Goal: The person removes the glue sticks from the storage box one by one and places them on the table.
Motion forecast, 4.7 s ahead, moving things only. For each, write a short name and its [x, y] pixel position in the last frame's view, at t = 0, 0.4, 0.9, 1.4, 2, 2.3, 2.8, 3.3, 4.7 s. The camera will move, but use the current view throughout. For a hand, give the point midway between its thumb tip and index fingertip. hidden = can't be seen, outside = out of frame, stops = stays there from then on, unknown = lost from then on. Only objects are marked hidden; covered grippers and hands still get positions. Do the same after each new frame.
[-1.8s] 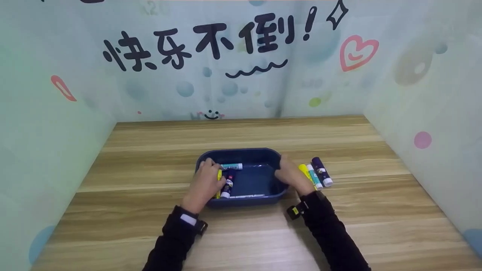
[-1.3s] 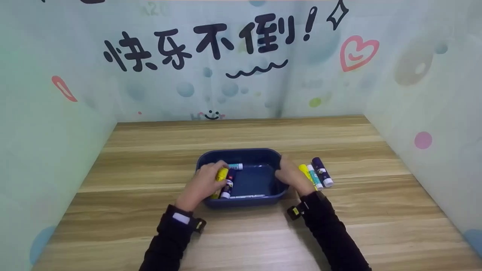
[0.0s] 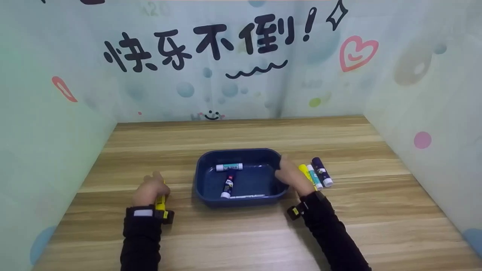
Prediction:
dark purple glue stick: [228, 185] [228, 185] [228, 185] [229, 183] [230, 185] [230, 187] [226, 182] [212, 174] [173, 193]
left hand: [159, 179] [159, 179] [199, 156] [231, 173] [231, 178] [232, 181] [229, 177] [215, 156] [172, 179]

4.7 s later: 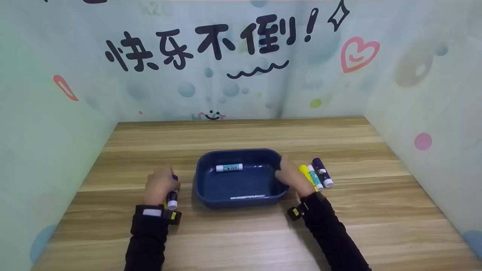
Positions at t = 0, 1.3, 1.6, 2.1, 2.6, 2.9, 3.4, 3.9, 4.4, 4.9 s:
teal and white glue stick: [229, 167] [229, 167] [229, 167] [229, 167] [229, 167] [229, 167] [229, 167] [231, 164] [233, 188] [235, 189]
left hand: [173, 178] [176, 173] [180, 159] [221, 158] [237, 176] [236, 179] [238, 183] [239, 172] [240, 173] [238, 183]

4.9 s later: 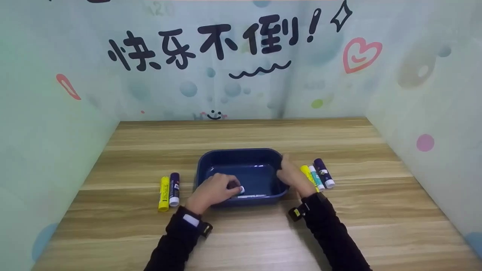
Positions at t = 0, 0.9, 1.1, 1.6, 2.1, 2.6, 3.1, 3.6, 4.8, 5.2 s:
teal and white glue stick: [236, 189] [231, 180] [225, 182] [207, 186] [196, 188] [157, 188] [145, 197] [151, 198] [158, 197] [158, 198]
left hand: [240, 183] [238, 174] [234, 168] [210, 175] [193, 186] [158, 186] [145, 194] [150, 197] [152, 187] [188, 157]

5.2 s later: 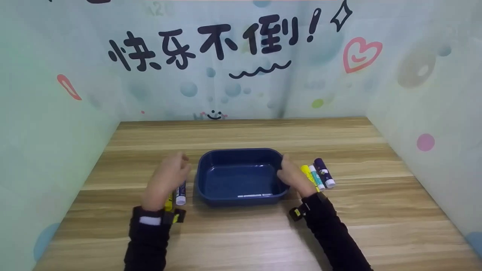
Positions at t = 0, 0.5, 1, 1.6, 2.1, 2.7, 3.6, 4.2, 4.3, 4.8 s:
white glue stick: [255, 196] [255, 196] [256, 196] [252, 194] [250, 187] [231, 166] [176, 156] [140, 170] [140, 175] [145, 184]
left hand: [188, 157] [246, 180] [249, 188] [250, 189] [247, 175] [225, 147] [172, 133] [136, 161] [136, 165] [140, 182]

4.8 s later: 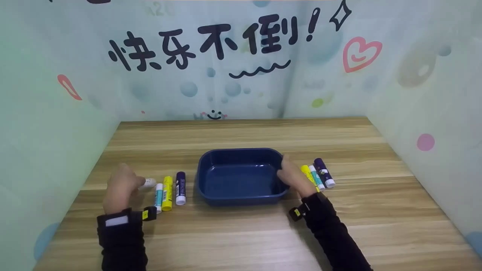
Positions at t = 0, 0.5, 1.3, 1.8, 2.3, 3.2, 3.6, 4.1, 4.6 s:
white glue stick: [145, 183] [147, 194] [151, 194] [144, 196] stops
dark blue storage box: [243, 178] [243, 177] [243, 177] [244, 177] [243, 177] [243, 176] [242, 174] [240, 169] [239, 163]
left hand: [140, 181] [146, 198] [147, 198] [146, 169] [181, 157] [199, 185] [199, 183] [199, 177] [200, 170]
right hand: [282, 156] [282, 156] [282, 157] [281, 158] [278, 155] [286, 178] [284, 174] [281, 165] [278, 155]

